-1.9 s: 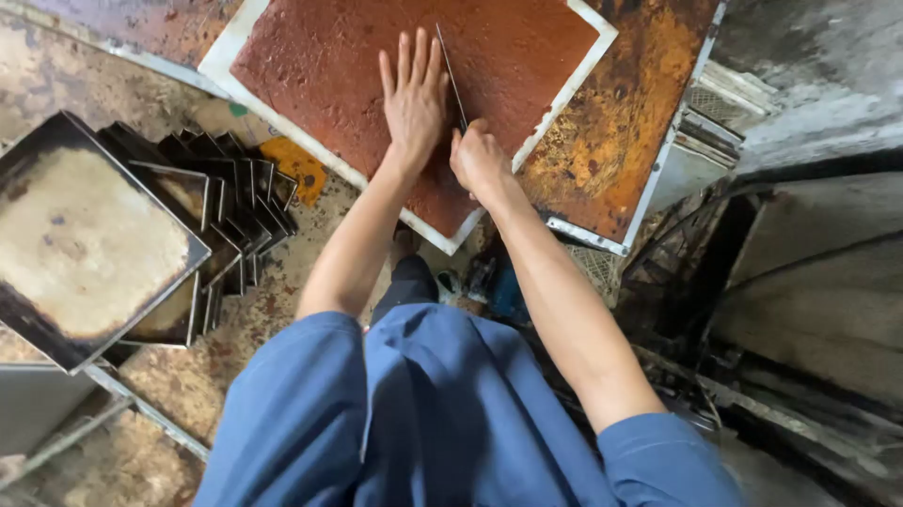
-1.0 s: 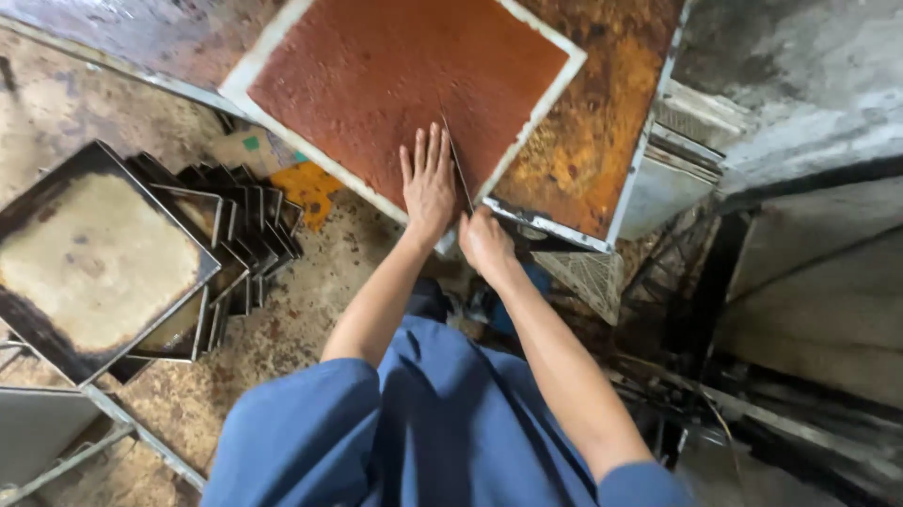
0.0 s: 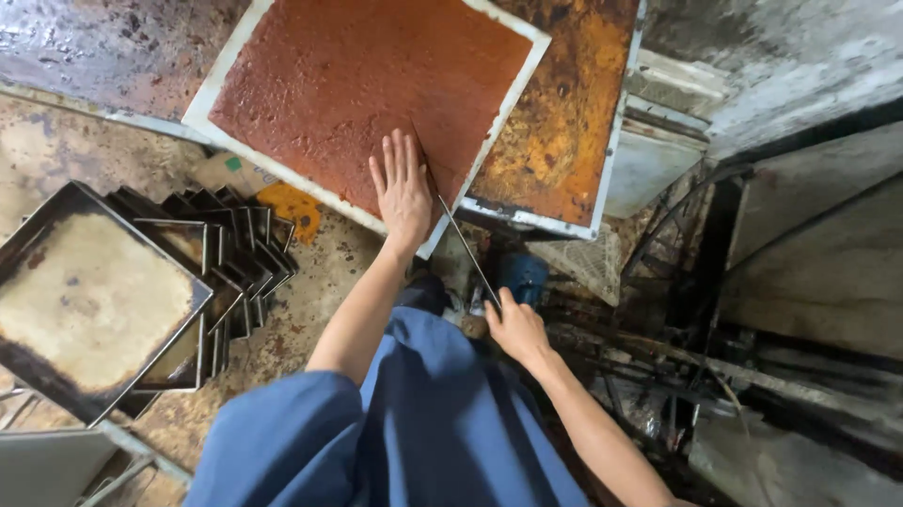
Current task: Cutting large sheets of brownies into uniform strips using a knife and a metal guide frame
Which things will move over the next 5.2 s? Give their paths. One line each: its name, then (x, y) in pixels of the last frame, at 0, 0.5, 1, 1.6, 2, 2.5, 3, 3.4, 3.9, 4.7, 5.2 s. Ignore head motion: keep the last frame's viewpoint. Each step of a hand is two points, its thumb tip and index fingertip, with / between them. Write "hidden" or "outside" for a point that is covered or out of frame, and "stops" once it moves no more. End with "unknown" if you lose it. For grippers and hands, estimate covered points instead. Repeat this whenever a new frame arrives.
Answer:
long black-handled knife: (470, 253) (492, 112) (542, 40) (537, 93) (401, 1) outside (410, 30) (423, 54) (440, 106) (457, 162) (469, 200)
large brownie sheet: (374, 87) (367, 55) (365, 49) (369, 68) (371, 83) stops
white square cutting board: (370, 87) (363, 56) (359, 45) (366, 65) (367, 81) stops
left hand: (425, 166)/(410, 136) (454, 182)/(429, 139) (467, 180)/(466, 135) (481, 134)/(471, 106) outside outside (398, 12)/outside (416, 62)/(406, 26) (424, 84)/(411, 53) (439, 131)/(432, 98) (442, 129)/(433, 95)
right hand: (486, 304)/(499, 300) (472, 161)/(471, 171) (514, 78)/(521, 80) (524, 143)/(526, 159) (399, 24)/(419, 42) outside/(400, 9) (406, 37)/(422, 75) (400, 60)/(426, 90) (433, 118)/(453, 137) (459, 191)/(471, 209) (474, 241)/(485, 254)

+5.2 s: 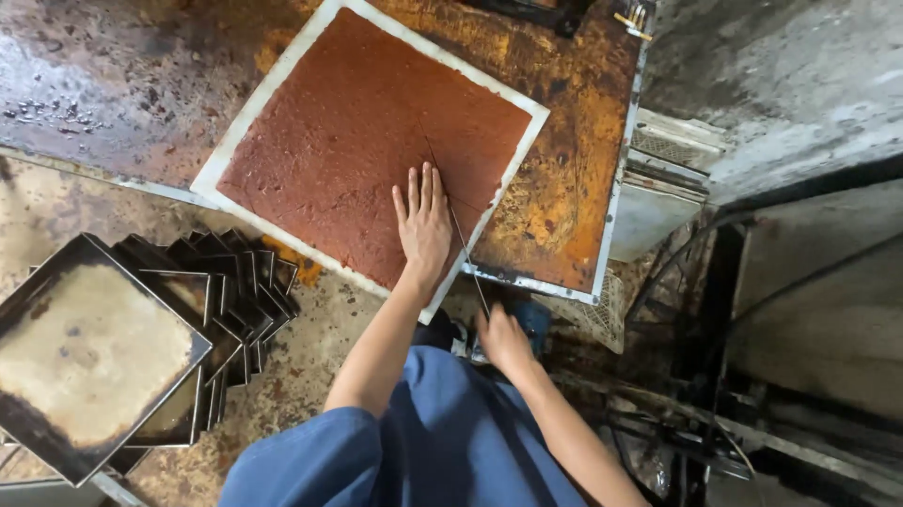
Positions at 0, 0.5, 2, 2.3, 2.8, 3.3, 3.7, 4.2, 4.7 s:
long black-handled knife: (471, 268) (539, 173) (513, 157) (440, 76) (442, 82) (445, 97) (447, 105) (461, 122) (476, 180)
left hand: (445, 201)/(436, 170) (455, 199)/(430, 172) (484, 184)/(472, 146) (433, 94)/(421, 66) (434, 90)/(424, 63) (433, 88)/(423, 59) (434, 91)/(421, 61) (461, 147)/(452, 116) (468, 178)/(459, 147)
right hand: (476, 310)/(487, 321) (498, 209)/(497, 222) (497, 195)/(500, 202) (445, 130)/(443, 86) (450, 131)/(444, 99) (453, 139)/(452, 104) (457, 154)/(456, 113) (468, 176)/(462, 132) (486, 248)/(481, 202)

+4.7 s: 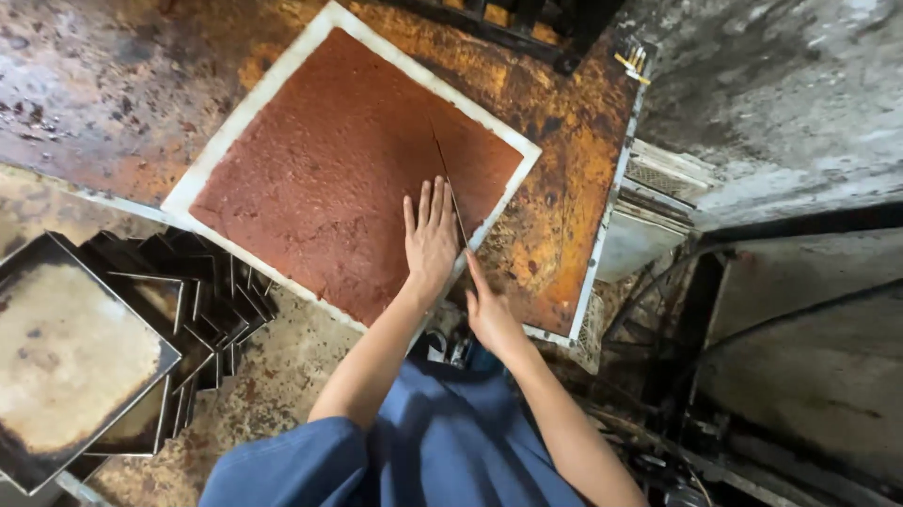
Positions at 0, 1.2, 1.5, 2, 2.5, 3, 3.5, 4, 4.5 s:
long black-handled knife: (461, 228) (544, 204) (529, 173) (519, 201) (475, 138) (472, 126) (489, 174) (493, 194) (523, 239)
left hand: (454, 217)/(448, 185) (455, 214)/(449, 184) (457, 218)/(450, 182) (483, 229)/(473, 179) (467, 153)/(457, 120) (466, 151)/(457, 119) (467, 152)/(457, 121) (476, 178)/(469, 146) (480, 171)/(472, 141)
right hand: (467, 298)/(465, 251) (514, 243)/(516, 234) (499, 215)/(505, 211) (510, 240)/(514, 242) (477, 194)/(473, 153) (472, 174)/(468, 133) (496, 234)/(492, 193) (496, 257)/(500, 218) (538, 333)/(540, 296)

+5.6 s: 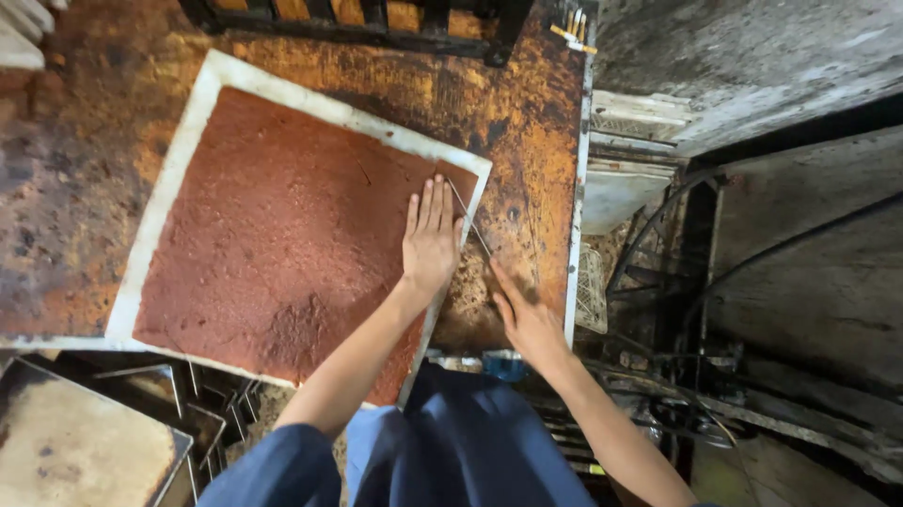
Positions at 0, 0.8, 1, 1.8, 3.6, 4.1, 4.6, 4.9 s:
long black-handled knife: (481, 242) (475, 248) (502, 312) (528, 256) hidden (519, 253) stops
square silver metal tray: hidden hidden hidden hidden hidden hidden outside (183, 340)
left hand: (463, 221)/(448, 186) (459, 217)/(444, 187) (471, 212)/(468, 178) (286, 464)/(274, 430) unknown
right hand: (489, 300)/(484, 263) (485, 309)/(483, 271) (506, 383)/(509, 340) (514, 343)/(521, 321) outside outside outside (373, 372)/(396, 334)

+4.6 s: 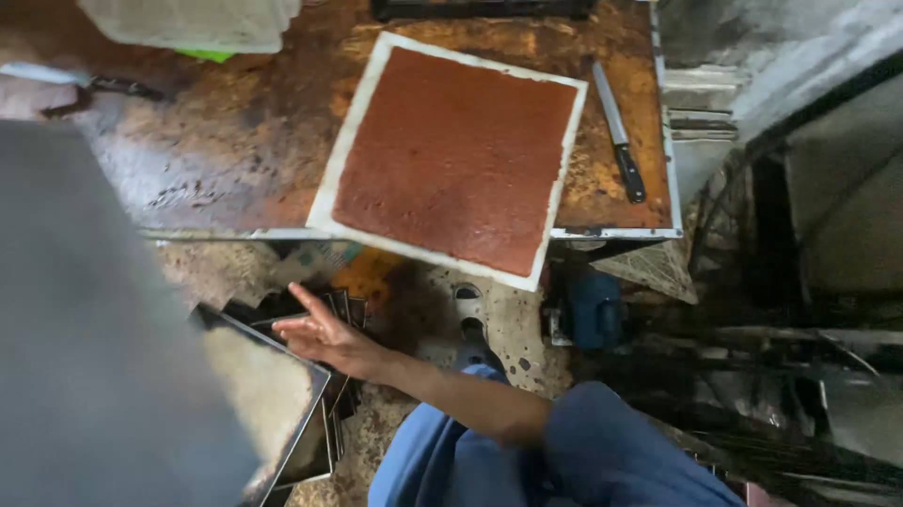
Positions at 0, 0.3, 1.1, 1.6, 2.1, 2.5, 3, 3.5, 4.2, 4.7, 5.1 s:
white square cutting board: (451, 158) (451, 158) (451, 158) (448, 181) (461, 48) (466, 149) (461, 165) (456, 157) (456, 167) stops
square silver metal tray: (92, 331) (388, 170) (451, 159) (447, 162) (470, 52) hidden hidden hidden hidden hidden hidden
left hand: (97, 308)/(109, 318) (283, 180)/(285, 196) (324, 213)/(305, 225) (303, 117)/(305, 153) (342, 28)/(324, 14) (307, 123)/(324, 101) (345, 207)/(333, 218) (345, 184)/(340, 194) (330, 212)/(328, 238) (332, 216)/(331, 239) (326, 220)/(327, 246)
right hand: (297, 346)/(295, 287) (523, 193)/(533, 177) (535, 226)/(560, 223) (556, 203)/(558, 219) (595, 53)/(617, 51) (589, 149)/(596, 117) (551, 229)/(570, 231) (553, 194)/(561, 219) (558, 244)/(551, 271) (553, 243)/(548, 263) (550, 248)/(545, 269)

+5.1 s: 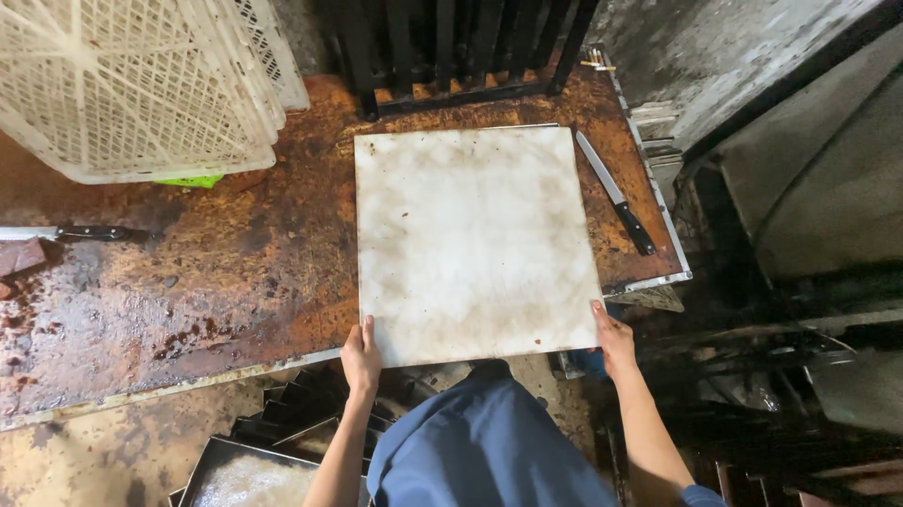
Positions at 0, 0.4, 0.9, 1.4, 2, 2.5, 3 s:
large brownie sheet: hidden hidden (495, 146) (495, 146) (495, 229) (487, 219) outside
white square cutting board: (474, 242) (474, 255) (474, 282) (497, 152) outside outside hidden
square silver metal tray: hidden (471, 140) (471, 140) (471, 140) (496, 225) (488, 222) outside
left hand: (368, 320)/(371, 344) (366, 331)/(367, 356) (363, 360)/(360, 391) (323, 166)/(352, 175) (400, 246)/(377, 259) (402, 282)/(414, 307) outside
right hand: (590, 304)/(587, 323) (591, 320)/(590, 336) (601, 347)/(610, 377) (746, 139)/(683, 156) (588, 262)/(589, 262) unknown

